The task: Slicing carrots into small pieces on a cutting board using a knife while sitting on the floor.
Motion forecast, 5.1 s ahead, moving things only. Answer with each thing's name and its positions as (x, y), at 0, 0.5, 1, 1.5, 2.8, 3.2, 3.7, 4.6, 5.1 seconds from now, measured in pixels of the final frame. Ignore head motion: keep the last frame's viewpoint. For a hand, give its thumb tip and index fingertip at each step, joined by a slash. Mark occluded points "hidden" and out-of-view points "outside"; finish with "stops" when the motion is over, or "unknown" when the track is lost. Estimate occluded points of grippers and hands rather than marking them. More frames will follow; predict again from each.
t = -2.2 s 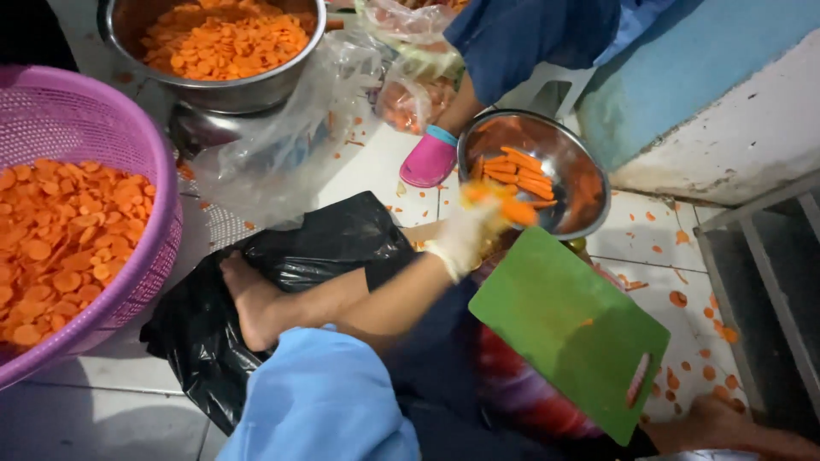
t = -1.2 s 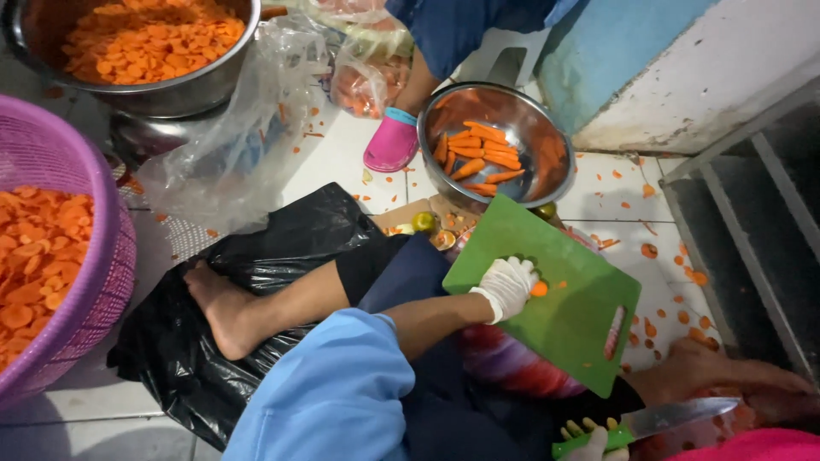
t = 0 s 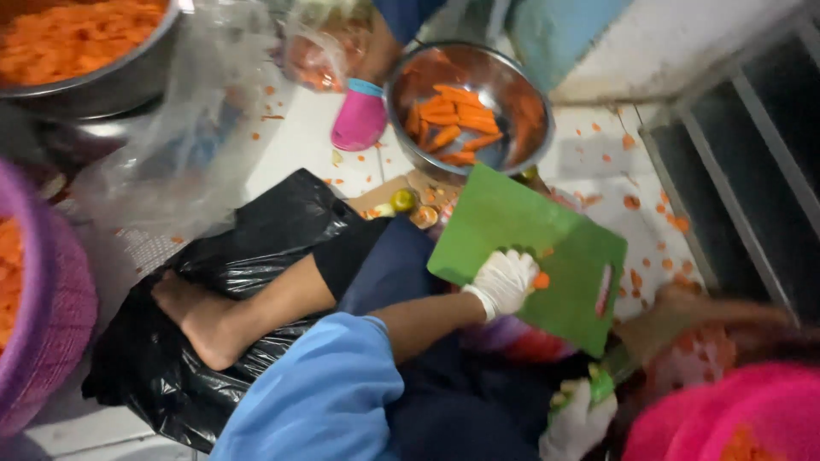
green-handled knife: (610, 374) (571, 306) (556, 300) (566, 315) (552, 309) (552, 286) (645, 337) (580, 334) (571, 315)
peeled carrot: (536, 279) (544, 286) (538, 280) (531, 281) (534, 279) (533, 280) (518, 251) (545, 284) (552, 285)
left hand: (527, 281)/(524, 273) (538, 296)/(541, 273) (528, 290)/(530, 268) (526, 289)/(528, 266) (521, 288)/(531, 268) (524, 286)/(530, 269) (512, 263)/(518, 244) (536, 290)/(548, 272) (539, 292)/(553, 274)
right hand: (582, 384)/(594, 372) (563, 346)/(570, 344) (546, 342)/(549, 347) (565, 351)/(569, 355) (535, 349)/(543, 346) (535, 325)/(543, 331) (621, 374)/(624, 380) (567, 371)/(574, 371) (555, 355)/(565, 356)

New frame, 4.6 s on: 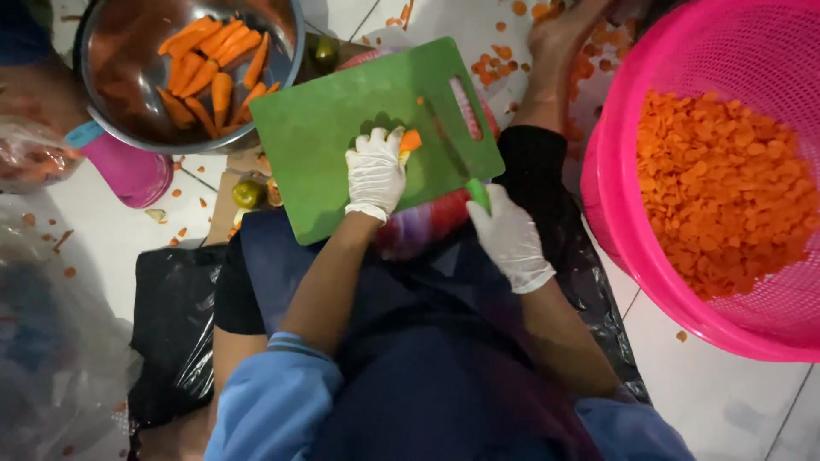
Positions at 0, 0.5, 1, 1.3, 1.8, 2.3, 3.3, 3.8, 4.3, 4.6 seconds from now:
green-handled knife: (459, 161) (440, 152) (440, 141) (438, 130) (448, 131) (428, 126) (436, 137) (423, 119) (433, 135) (420, 119)
peeled carrot: (407, 142) (413, 138) (416, 130) (418, 125) (416, 129) (415, 128) (416, 130) (414, 123) (417, 130) (416, 130)
left hand: (406, 155)/(400, 130) (410, 154)/(404, 129) (413, 146)/(408, 122) (411, 144)/(408, 120) (413, 142)/(407, 118) stops
right hand: (472, 202)/(483, 193) (455, 198)/(467, 188) (457, 190)/(474, 189) (451, 179)/(469, 178) (458, 171)/(475, 173) (445, 164)/(460, 162) (451, 178)/(463, 170) (440, 165)/(456, 161) (446, 173)/(463, 167) (439, 161)/(453, 156)

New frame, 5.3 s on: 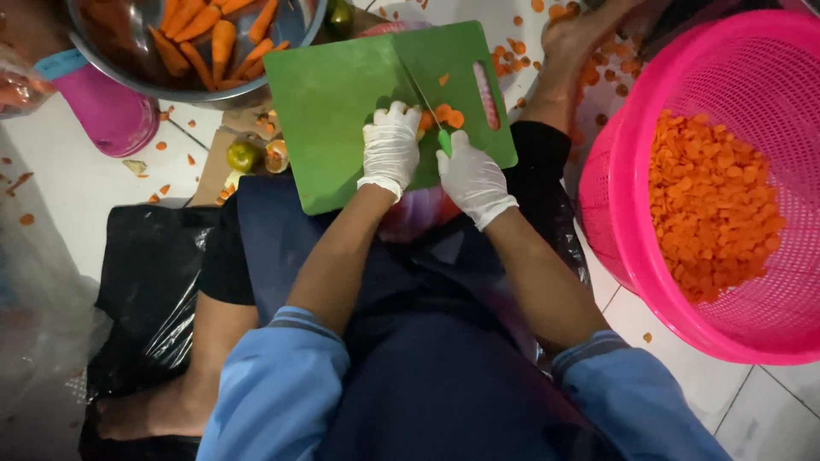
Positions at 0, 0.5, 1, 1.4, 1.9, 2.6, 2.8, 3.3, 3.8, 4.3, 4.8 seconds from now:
green-handled knife: (429, 110) (442, 117) (441, 130) (442, 126) (444, 129) (433, 113) (429, 107) (428, 110) (437, 121) (434, 112) (432, 119)
right hand: (441, 153)/(455, 151) (453, 154)/(467, 152) (451, 169)/(465, 167) (452, 167)/(466, 169) (455, 166)/(470, 167) (446, 158)/(461, 152) (442, 148)/(457, 145) (440, 150)/(456, 143) (446, 159)/(462, 156) (445, 146)/(461, 145) (443, 162)/(459, 156)

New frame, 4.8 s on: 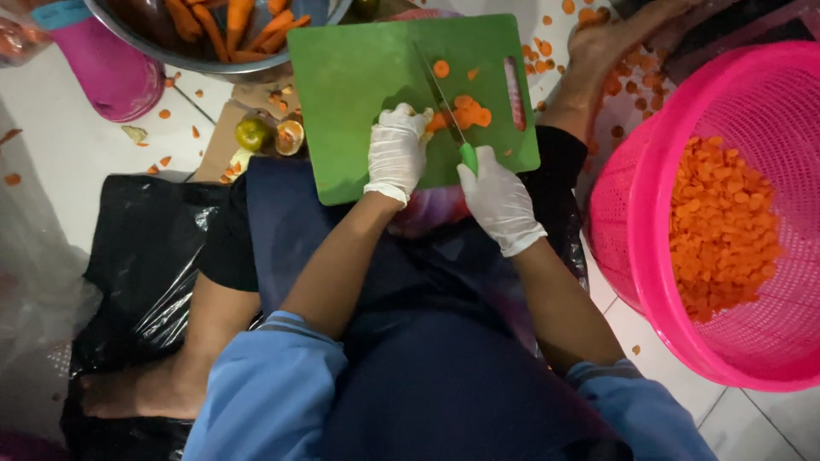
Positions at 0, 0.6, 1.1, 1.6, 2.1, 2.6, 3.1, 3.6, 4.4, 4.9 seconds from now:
green-handled knife: (454, 124) (459, 99) (464, 95) (515, 126) (510, 132) (493, 134) (481, 136) (485, 127) (464, 127) (449, 147)
peeled carrot: (434, 122) (433, 125) (434, 113) (405, 73) (425, 98) (426, 99) (426, 99) (423, 96) (432, 95) (392, 96)
left hand: (428, 135)/(430, 114) (427, 138)/(428, 113) (432, 129)/(428, 105) (396, 82)/(392, 67) (420, 116)/(420, 88) (421, 116)/(424, 87) (425, 117)/(425, 87) (415, 109)/(420, 79) (413, 113)/(427, 76) (387, 116)/(387, 82)
right hand: (461, 170)/(478, 165) (469, 138)/(482, 140) (471, 143)/(481, 146) (514, 174)/(519, 172) (507, 179)/(513, 183) (498, 182)/(507, 183) (492, 174)/(502, 181) (493, 166)/(502, 169) (475, 169)/(490, 168) (466, 189)/(484, 185)

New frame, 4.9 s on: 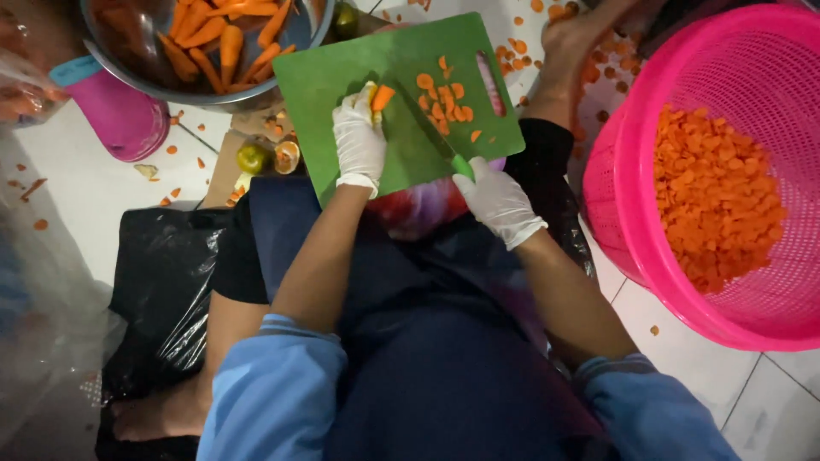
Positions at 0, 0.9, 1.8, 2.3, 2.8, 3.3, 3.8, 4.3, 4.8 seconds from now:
green-handled knife: (441, 141) (441, 126) (434, 124) (424, 115) (418, 113) (422, 116) (420, 117) stops
peeled carrot: (381, 99) (419, 126) (417, 125) (415, 124) (410, 128) (410, 126) (415, 124) (412, 127) (407, 126)
left hand: (378, 119)/(374, 86) (411, 135)/(413, 118) (412, 135)/(412, 119) (409, 133)/(411, 117) (410, 131)/(408, 120) (408, 134)/(402, 129) (405, 131)/(402, 127) (404, 129)/(396, 129) (394, 123)/(391, 130)
right hand: (461, 179)/(479, 174) (454, 161)/(470, 159) (447, 161)/(462, 158) (438, 159)/(454, 154) (437, 152)/(455, 151) (437, 157)/(453, 155) (434, 155)/(451, 152) (432, 153)/(449, 151) (431, 161)/(446, 158)

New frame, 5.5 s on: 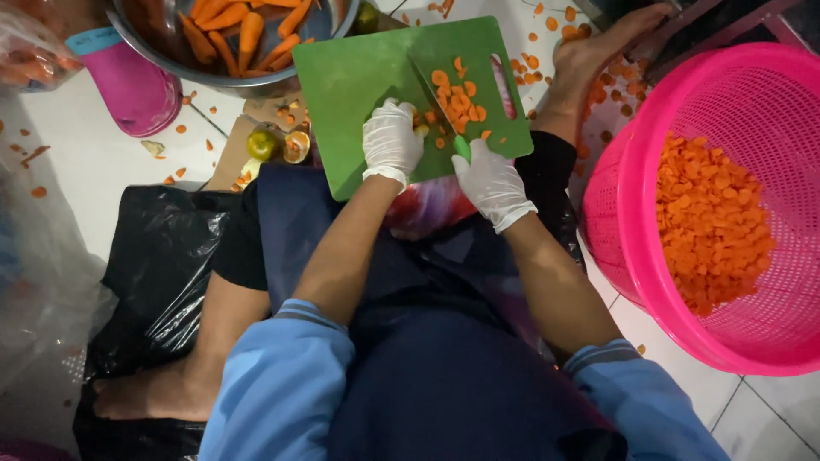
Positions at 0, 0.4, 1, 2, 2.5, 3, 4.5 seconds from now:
green-handled knife: (445, 118) (456, 126) (457, 126) (441, 124) (442, 122) (436, 123) (417, 127)
peeled carrot: (418, 120) (415, 121) (429, 111) (423, 113) (415, 115) (419, 115) (395, 114)
left hand: (425, 131)/(411, 124) (416, 118)/(416, 110) (432, 125)/(420, 110) (419, 121)/(416, 116) (415, 120)/(414, 117) (416, 121)/(413, 116) (393, 124)/(391, 120)
right hand: (455, 159)/(471, 158) (462, 168)/(477, 171) (466, 164)/(479, 163) (453, 168)/(467, 168) (456, 160)/(467, 158) (448, 162)/(461, 167) (428, 167)/(444, 164)

